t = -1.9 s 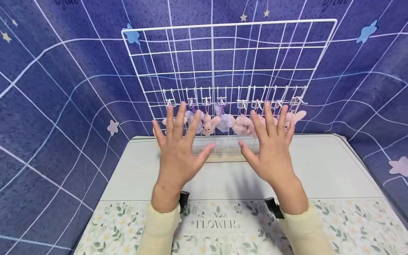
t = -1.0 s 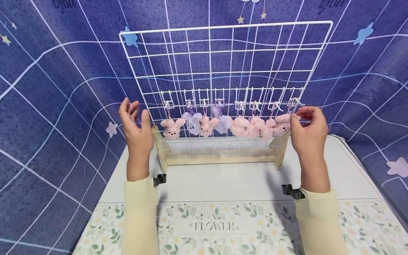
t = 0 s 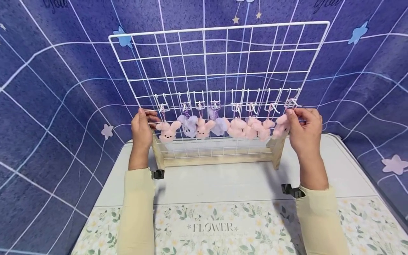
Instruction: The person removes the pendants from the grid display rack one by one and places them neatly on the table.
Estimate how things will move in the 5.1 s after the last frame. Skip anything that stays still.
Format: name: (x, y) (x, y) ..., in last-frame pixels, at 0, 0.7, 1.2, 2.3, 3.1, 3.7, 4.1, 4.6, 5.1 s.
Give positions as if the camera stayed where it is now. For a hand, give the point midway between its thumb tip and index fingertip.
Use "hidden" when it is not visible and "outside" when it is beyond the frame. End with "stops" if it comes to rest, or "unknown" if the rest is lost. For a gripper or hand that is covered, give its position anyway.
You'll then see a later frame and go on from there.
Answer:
pink plush bunny pendant: (282, 125) (283, 134) (273, 142) (270, 171) (268, 182) (270, 186) stops
left hand: (144, 111) (144, 119) (145, 121) (146, 122) stops
right hand: (286, 110) (289, 112) (272, 127) (260, 157) (257, 171) (257, 175) (255, 156) (262, 133) (258, 129)

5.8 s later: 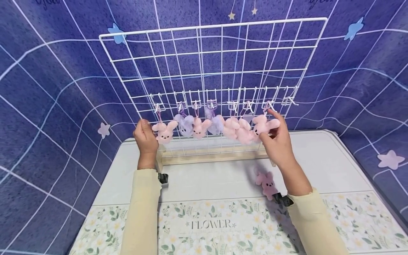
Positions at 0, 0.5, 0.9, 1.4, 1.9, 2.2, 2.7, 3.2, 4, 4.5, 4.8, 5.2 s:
pink plush bunny pendant: (262, 127) (268, 131) (272, 132) (271, 132) (267, 134) (267, 135) (256, 149) (256, 163) (254, 184) (254, 187) (252, 187) (251, 185)
right hand: (261, 121) (264, 125) (267, 125) (267, 125) (270, 126) (271, 130) (260, 143) (254, 149) (251, 169) (251, 174) (249, 174) (248, 167)

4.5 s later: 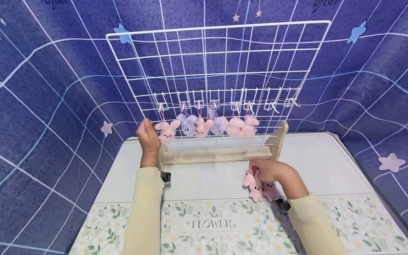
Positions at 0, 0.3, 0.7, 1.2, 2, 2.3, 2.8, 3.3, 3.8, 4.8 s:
pink plush bunny pendant: (250, 127) (250, 127) (250, 127) (250, 127) (250, 132) (256, 130) (253, 132) (252, 137) (254, 139) (252, 141)
right hand: (252, 174) (250, 174) (250, 168) (246, 143) (245, 135) (253, 136) (256, 132) (250, 129) (254, 132) (249, 127)

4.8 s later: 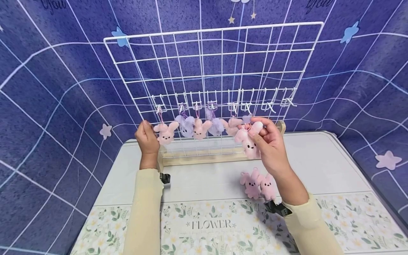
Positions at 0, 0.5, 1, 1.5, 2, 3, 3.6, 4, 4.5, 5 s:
pink plush bunny pendant: (249, 141) (242, 151) (237, 163) (236, 167) (236, 177) (238, 187) stops
right hand: (247, 127) (237, 141) (232, 151) (232, 155) (230, 166) (232, 175) (233, 176) (230, 170) (229, 143) (238, 132)

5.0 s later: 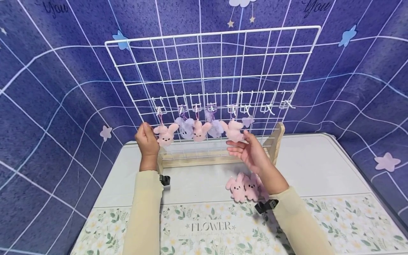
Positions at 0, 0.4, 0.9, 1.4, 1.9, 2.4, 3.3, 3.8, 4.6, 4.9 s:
pink plush bunny pendant: (234, 130) (232, 135) (237, 141) (239, 143) (241, 143) (237, 144) (224, 156) (221, 166) (222, 182) (221, 187)
right hand: (238, 133) (233, 137) (229, 137) (231, 135) (232, 135) (230, 135) (220, 149) (215, 158) (213, 173) (212, 178)

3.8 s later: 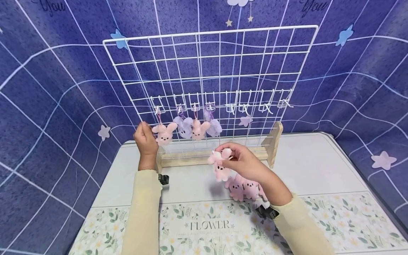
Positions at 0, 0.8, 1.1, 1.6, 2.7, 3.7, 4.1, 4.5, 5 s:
pink plush bunny pendant: (220, 165) (220, 181) (220, 185) (221, 190) stops
right hand: (214, 157) (212, 173) (211, 177) (212, 181) (210, 180) (209, 138) (209, 132) (219, 127) (219, 132)

